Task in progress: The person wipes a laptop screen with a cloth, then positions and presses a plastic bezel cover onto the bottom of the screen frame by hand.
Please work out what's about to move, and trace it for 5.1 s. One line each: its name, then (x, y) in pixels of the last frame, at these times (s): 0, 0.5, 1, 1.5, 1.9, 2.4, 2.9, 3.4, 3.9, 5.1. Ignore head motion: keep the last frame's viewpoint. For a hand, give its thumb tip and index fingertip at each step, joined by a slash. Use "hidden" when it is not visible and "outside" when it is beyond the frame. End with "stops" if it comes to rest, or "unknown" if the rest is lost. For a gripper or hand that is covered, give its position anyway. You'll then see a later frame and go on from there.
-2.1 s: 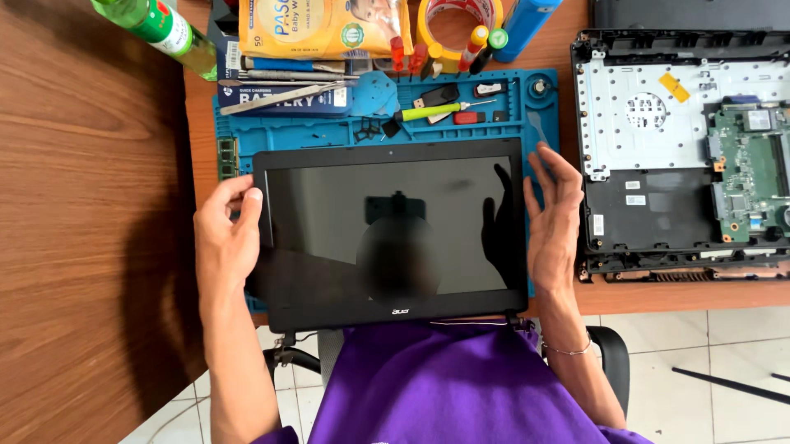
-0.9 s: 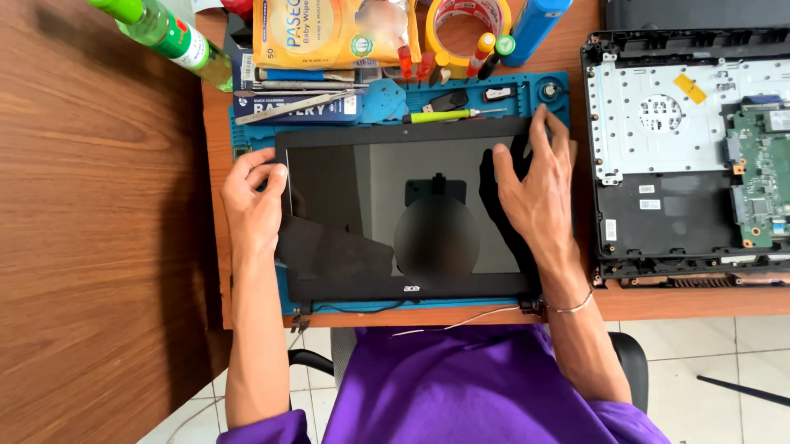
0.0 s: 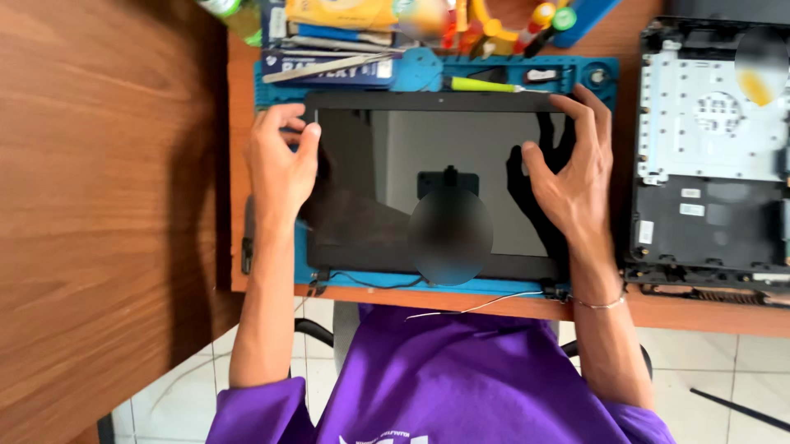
black plastic sheet with gold pattern: (352, 227) (382, 224) (375, 221) (365, 211) (346, 211) (359, 210) (357, 208) (339, 199) (327, 192) (317, 193)
left hand: (313, 125)/(301, 108) (375, 240)/(381, 203) (388, 241)/(381, 210) (406, 226)/(402, 222) (381, 222)/(382, 224) (402, 230)/(399, 230) (403, 227)/(402, 229) (391, 229)/(396, 228) (375, 221)/(380, 227) (359, 231)/(364, 234)
right hand: (530, 144)/(556, 98) (450, 275)/(450, 228) (441, 282)/(440, 253) (443, 279)/(444, 251) (443, 279)/(439, 249) (447, 277)/(444, 250) (446, 277)/(443, 251) (438, 278)/(426, 246) (411, 278)/(409, 252) (404, 282)/(401, 253)

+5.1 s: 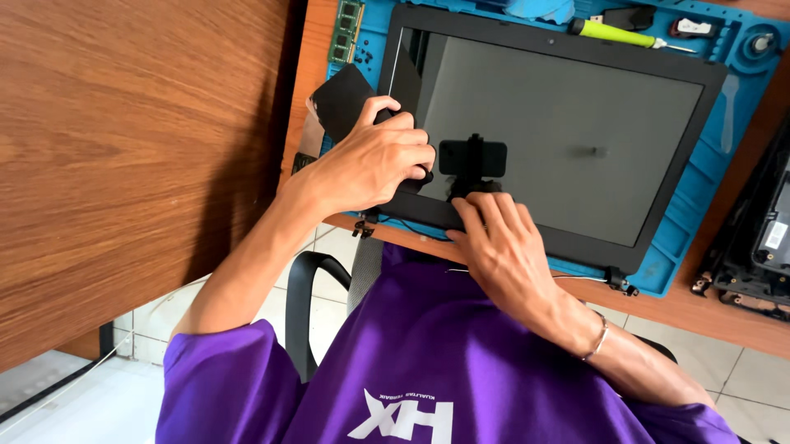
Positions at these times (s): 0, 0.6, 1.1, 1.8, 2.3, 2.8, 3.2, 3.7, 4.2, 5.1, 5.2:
Acer laptop screen assembly: (536, 136) (538, 137) (532, 140) (527, 140) (532, 140) (531, 141) (530, 137) (527, 134) (521, 134) stops
black plastic sheet with gold pattern: (368, 123) (370, 119) (374, 120) (398, 141) (442, 150) (479, 161) (518, 169) (506, 185) (530, 187) (548, 188) (555, 191)
left hand: (411, 171)/(416, 174) (416, 165)/(417, 166) (425, 159)/(423, 159) (453, 183)/(444, 184) (501, 192)/(496, 188) (536, 206)/(527, 202) (586, 215)/(580, 205) (562, 204)/(565, 191) (587, 211)/(588, 202) (609, 204)/(609, 195) (616, 205)/(616, 196)
right hand: (453, 234)/(458, 200) (454, 230)/(460, 206) (450, 231)/(450, 200) (543, 255)/(548, 218) (545, 254)/(552, 224) (587, 260)/(607, 224) (604, 262)/(613, 227) (597, 285)/(625, 236) (597, 267)/(637, 235) (579, 268)/(645, 226) (578, 269)/(650, 226)

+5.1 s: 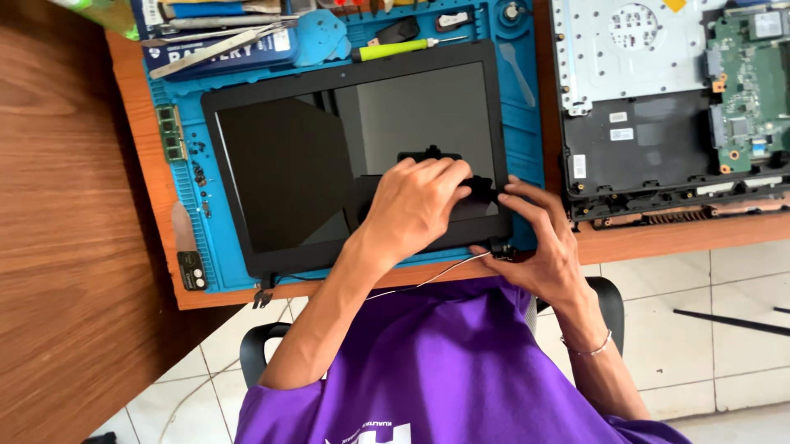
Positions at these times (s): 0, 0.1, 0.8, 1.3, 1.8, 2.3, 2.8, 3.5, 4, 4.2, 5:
black plastic sheet with gold pattern: (407, 197) (412, 198) (402, 193) (408, 189) (373, 195) (363, 202) (352, 211) (326, 218) (306, 209) (312, 208) (325, 216)
left hand: (464, 190)/(459, 183) (468, 189)/(463, 182) (459, 195)/(457, 187) (462, 193)/(466, 191) (421, 205)/(433, 203) (418, 206)/(414, 202) (405, 208)/(410, 202) (393, 214)/(389, 206) (379, 214)/(381, 220) (375, 220)/(386, 216) (389, 216)/(395, 214)
right hand: (475, 250)/(503, 197) (474, 252)/(505, 195) (474, 248)/(511, 190) (474, 248)/(508, 190) (473, 250)/(483, 210) (447, 255)/(441, 225) (444, 252)/(442, 228) (434, 260)/(431, 225) (430, 258)/(426, 228) (431, 259)/(425, 227) (423, 260)/(411, 229)

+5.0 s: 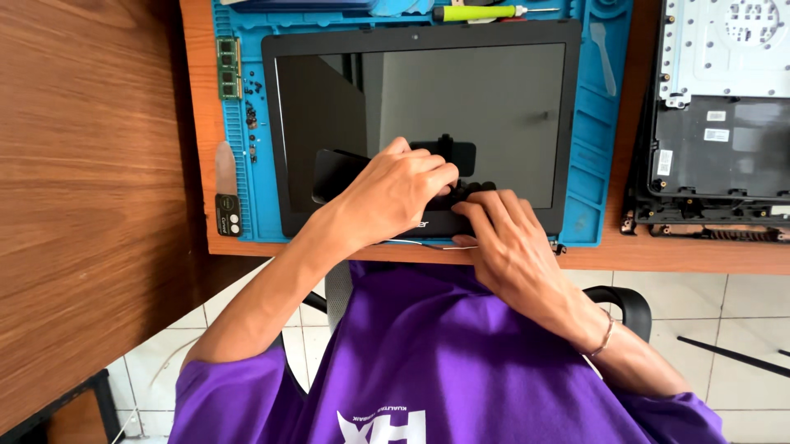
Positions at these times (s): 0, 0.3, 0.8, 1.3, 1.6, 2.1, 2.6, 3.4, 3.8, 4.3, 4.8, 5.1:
Acer laptop screen assembly: (418, 131) (421, 130) (423, 133) (423, 136) (422, 138) (424, 138) (425, 135) (423, 142) (414, 143) (420, 152) stops
black plastic sheet with gold pattern: (368, 180) (368, 180) (370, 182) (368, 182) (357, 177) (339, 169) (335, 169) (334, 148) (352, 136) (312, 55) (293, 3) (301, 3)
left hand: (432, 191)/(440, 189) (425, 187)/(446, 183) (439, 188)/(443, 184) (422, 186)/(442, 182) (406, 184)/(419, 184) (392, 189)/(400, 194) (386, 187)/(393, 191) (381, 148)/(382, 150) (355, 88)/(358, 75) (320, 57)/(330, 48) (337, 40)/(339, 20) (335, 44)/(341, 18)
right hand: (464, 240)/(458, 206) (465, 236)/(463, 208) (444, 247)/(462, 209) (446, 248)/(459, 212) (447, 249)/(460, 212) (447, 248)/(460, 214) (448, 247)/(458, 214) (441, 247)/(441, 214) (436, 250)/(438, 216) (437, 250)/(440, 214) (443, 243)/(446, 220) (442, 240)/(446, 222)

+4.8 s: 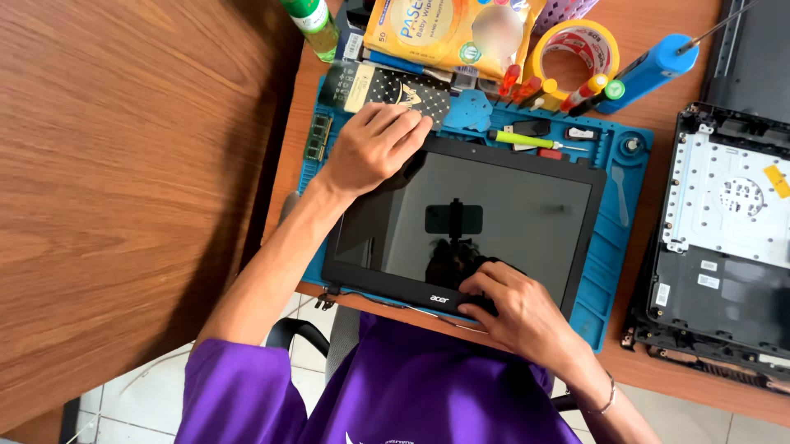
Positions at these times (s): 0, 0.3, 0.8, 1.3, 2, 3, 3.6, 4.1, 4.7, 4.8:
black plastic sheet with gold pattern: (385, 94) (391, 94) (376, 154) (376, 154) (376, 154) (394, 123) (443, 52) (458, 33) (458, 33) hidden
metal pry blade with black handle: (290, 205) (290, 205) (289, 220) (288, 233) (344, 166) (389, 116) (362, 55) (379, 63) (415, 215) (413, 239)
left hand: (417, 132)/(425, 121) (414, 134)/(426, 119) (315, 211)/(312, 197) (297, 257)/(273, 238) (367, 206)/(331, 175) (395, 149)/(380, 133) (398, 72)/(403, 80) (411, 79)/(423, 65) (408, 221)/(410, 217) (412, 239)/(408, 239)

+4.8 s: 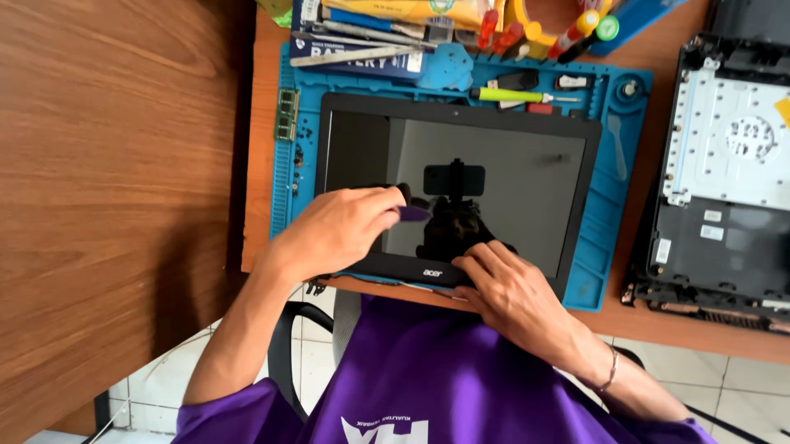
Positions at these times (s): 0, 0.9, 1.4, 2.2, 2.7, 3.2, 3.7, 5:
metal pry blade with black handle: (397, 213) (431, 254) (428, 255) (410, 255) (395, 254) (374, 252) (363, 248) (357, 245)
left hand: (395, 215)/(392, 214) (437, 252)/(428, 245) (424, 241)/(436, 238) (407, 252)/(412, 252) (391, 245)/(390, 253) (376, 248)/(368, 254) (365, 246)/(356, 250) (362, 245)/(352, 243)
right hand: (459, 292)/(459, 265) (461, 296)/(462, 261) (452, 296)/(461, 269) (445, 296)/(443, 265) (429, 293)/(422, 261) (426, 290)/(423, 263) (419, 289)/(418, 259) (382, 284)/(382, 255)

